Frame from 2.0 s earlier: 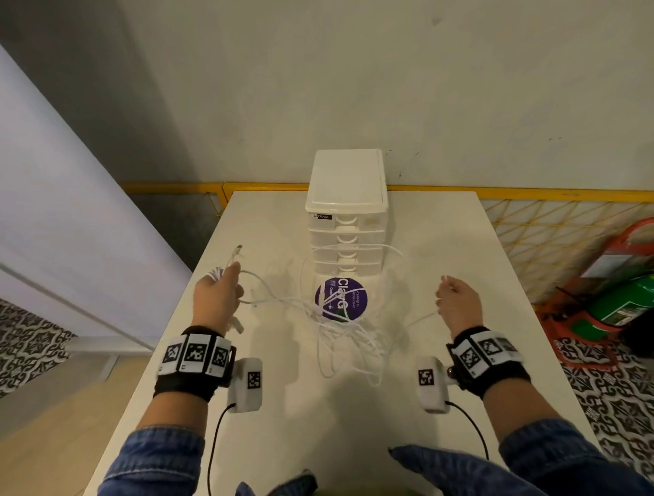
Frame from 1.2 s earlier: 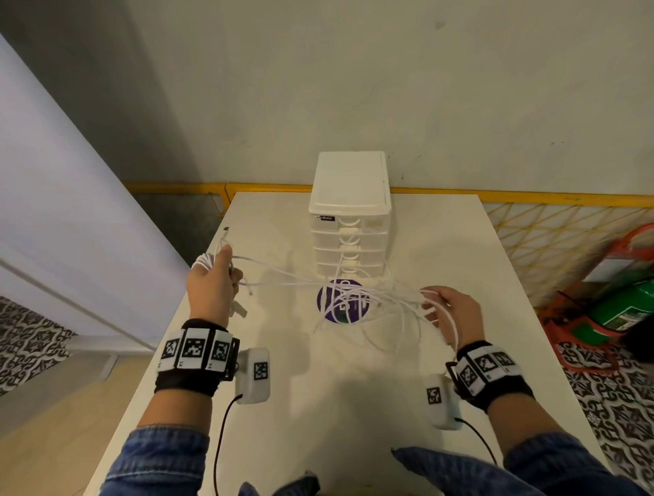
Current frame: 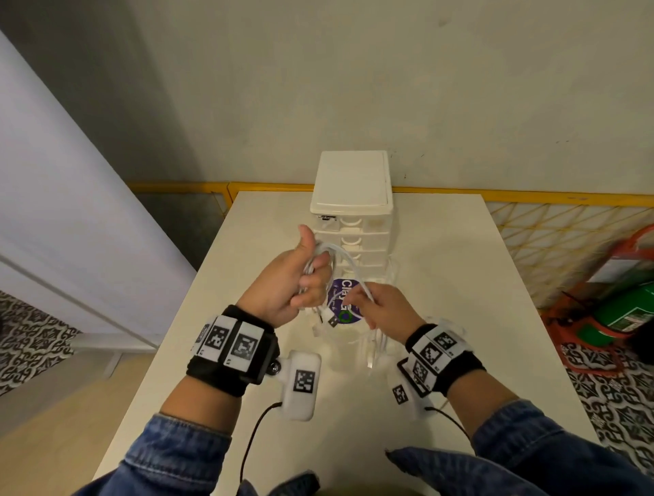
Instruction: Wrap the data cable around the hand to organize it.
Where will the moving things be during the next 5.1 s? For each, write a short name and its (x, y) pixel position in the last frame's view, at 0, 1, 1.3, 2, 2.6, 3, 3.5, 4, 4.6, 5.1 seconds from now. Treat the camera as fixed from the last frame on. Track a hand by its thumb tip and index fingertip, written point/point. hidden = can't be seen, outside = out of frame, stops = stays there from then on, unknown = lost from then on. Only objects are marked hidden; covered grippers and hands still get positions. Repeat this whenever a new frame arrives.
bundle of white data cables: (342, 276) (310, 301) (326, 311) (342, 311) (339, 303) (341, 303) (331, 294) (333, 297) (323, 312) (334, 311)
left hand: (302, 219)/(317, 268) (260, 214)/(286, 222) (341, 265)/(329, 293) (345, 298)/(326, 308) (330, 284)/(310, 300) (334, 291)/(324, 307) (281, 264)/(283, 280) (282, 257)/(283, 275) (318, 268)/(312, 287) (330, 287)/(311, 303)
right hand: (349, 296)/(348, 306) (324, 334)/(316, 324) (331, 326)/(347, 336) (356, 315)/(358, 290) (373, 296)/(377, 295) (348, 297)/(348, 300) (393, 291)/(397, 294) (424, 315)/(413, 302) (345, 319)/(343, 305) (353, 301)/(347, 293)

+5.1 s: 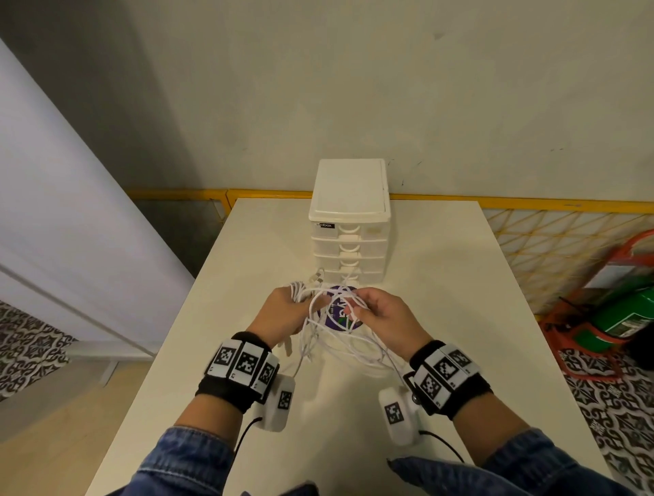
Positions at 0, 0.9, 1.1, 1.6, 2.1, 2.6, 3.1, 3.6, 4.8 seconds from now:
bundle of white data cables: (332, 319) (333, 330) (332, 334) (333, 330) (338, 322) (353, 314) (344, 311) (331, 312) (354, 304)
left hand: (329, 295)/(310, 311) (324, 308)/(311, 318) (327, 317)/(316, 324) (335, 302)/(319, 314) (306, 288)/(288, 299) (312, 293)/(288, 300) (296, 277)/(292, 297) (327, 274)/(321, 303) (272, 298)/(266, 302)
right hand: (352, 309)/(345, 300) (345, 333)/(339, 307) (345, 326)/(342, 318) (346, 316)/(346, 318) (362, 309)/(362, 304) (417, 287)/(413, 281) (415, 300)/(422, 269) (336, 313)/(333, 312) (451, 292)/(447, 297)

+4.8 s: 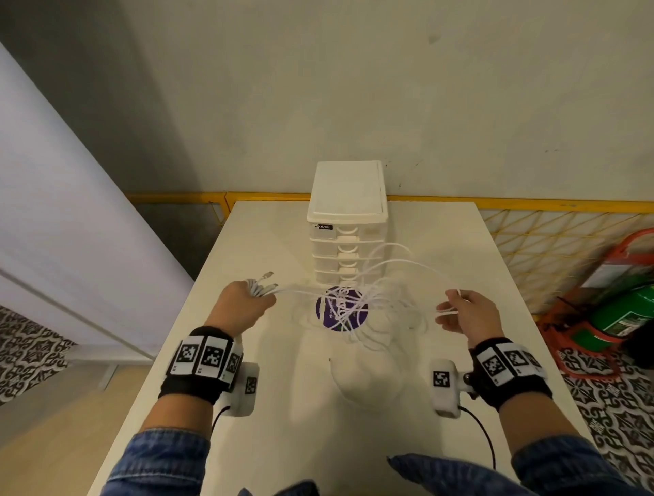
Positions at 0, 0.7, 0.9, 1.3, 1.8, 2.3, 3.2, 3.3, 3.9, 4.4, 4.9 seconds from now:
bundle of white data cables: (353, 304) (332, 333) (334, 327) (338, 322) (350, 311) (365, 301) (345, 316) (343, 314) (337, 300) (334, 305) (327, 309)
left hand: (272, 298)/(265, 303) (296, 276)/(286, 296) (334, 275)/(319, 293) (312, 275)/(301, 292) (307, 271)/(292, 281) (340, 322)/(318, 336) (336, 293)/(311, 305) (345, 300)/(311, 311) (310, 302)/(294, 301) (302, 290)/(292, 297) (277, 275)/(273, 298)
right hand: (448, 291)/(444, 296) (436, 296)/(449, 279) (332, 313)/(343, 266) (351, 324)/(358, 328) (367, 332)/(364, 298) (406, 290)/(388, 269) (361, 310)/(363, 326) (353, 309)/(351, 313) (360, 303)/(355, 300) (359, 291)/(347, 300) (378, 288)/(362, 287)

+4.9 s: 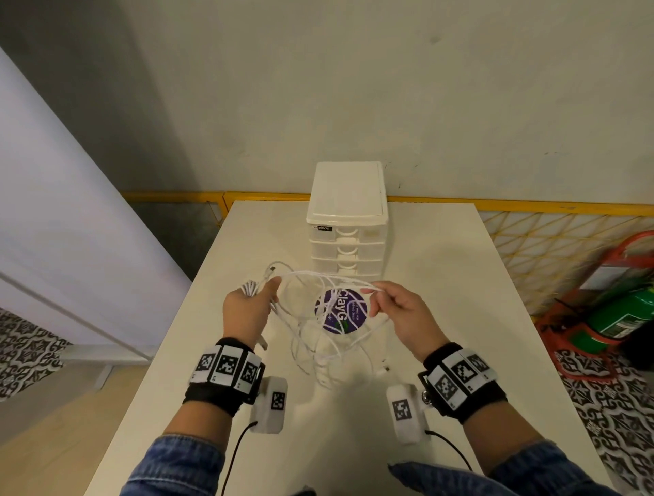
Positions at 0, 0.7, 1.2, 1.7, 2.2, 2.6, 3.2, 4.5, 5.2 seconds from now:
bundle of white data cables: (327, 312) (334, 330) (327, 336) (337, 304) (342, 333) (330, 321) (340, 300) (353, 328) (346, 298)
left hand: (276, 277)/(272, 301) (319, 285)/(306, 308) (341, 300)/(323, 319) (280, 297)/(275, 321) (324, 297)/(309, 318) (286, 278)/(278, 300) (240, 266)/(238, 286) (328, 315)/(306, 329) (303, 292)/(282, 304)
right hand: (379, 291)/(362, 291) (430, 306)/(429, 282) (315, 363)/(332, 318) (376, 279)/(372, 271) (385, 292)/(392, 273) (356, 312)/(349, 310) (452, 292)/(443, 291) (361, 340)/(366, 283) (380, 304)/(380, 287)

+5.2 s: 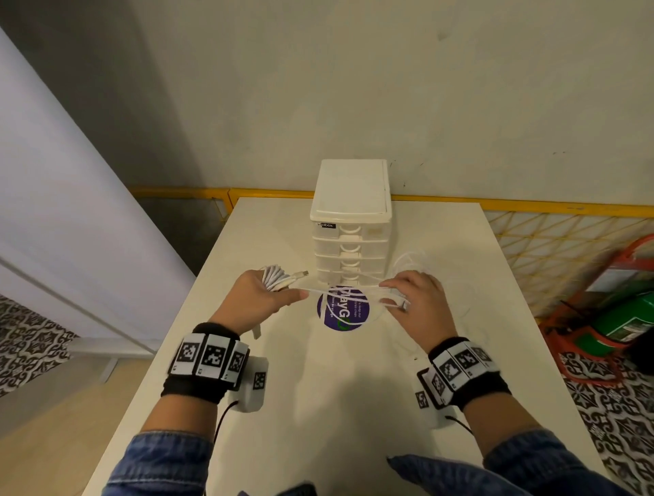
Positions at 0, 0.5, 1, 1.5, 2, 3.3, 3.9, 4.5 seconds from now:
bundle of white data cables: (347, 295) (358, 312) (356, 312) (352, 315) (350, 311) (346, 330) (364, 341) (351, 336)
left hand: (305, 288)/(284, 299) (298, 297)/(282, 316) (307, 306)/(292, 320) (310, 311)/(292, 321) (326, 309)/(306, 319) (307, 332)/(295, 336) (349, 348)/(332, 345) (303, 332)/(292, 335)
right hand: (382, 302)/(382, 284) (395, 315)/(396, 295) (379, 320)/(382, 320) (357, 362)/(350, 344) (364, 310)/(352, 300) (403, 292)/(389, 287) (435, 360)/(437, 359) (476, 340)/(481, 338)

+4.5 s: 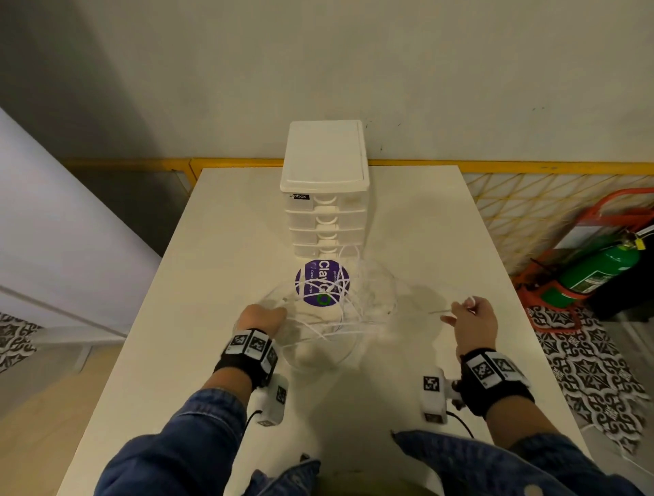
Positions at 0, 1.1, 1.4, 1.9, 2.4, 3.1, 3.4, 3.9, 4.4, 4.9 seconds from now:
bundle of white data cables: (332, 312) (328, 316) (324, 316) (310, 313) (317, 319) (334, 323) (330, 335) (314, 319) (287, 280) (316, 297)
left hand: (282, 311)/(270, 315) (285, 319)/(273, 319) (291, 323)/(277, 326) (294, 325)/(281, 328) (272, 315)/(267, 318) (298, 334)/(282, 340) (310, 359)/(297, 361) (306, 330)/(290, 342) (240, 225)/(228, 249) (278, 245)/(270, 265)
right hand: (457, 307)/(462, 305) (398, 320)/(370, 321) (338, 307)/(348, 328) (317, 317)/(322, 321) (337, 300)/(337, 299) (462, 288)/(445, 293) (377, 354)/(373, 333) (340, 315)/(332, 295) (340, 337)/(337, 346) (390, 308)/(390, 318)

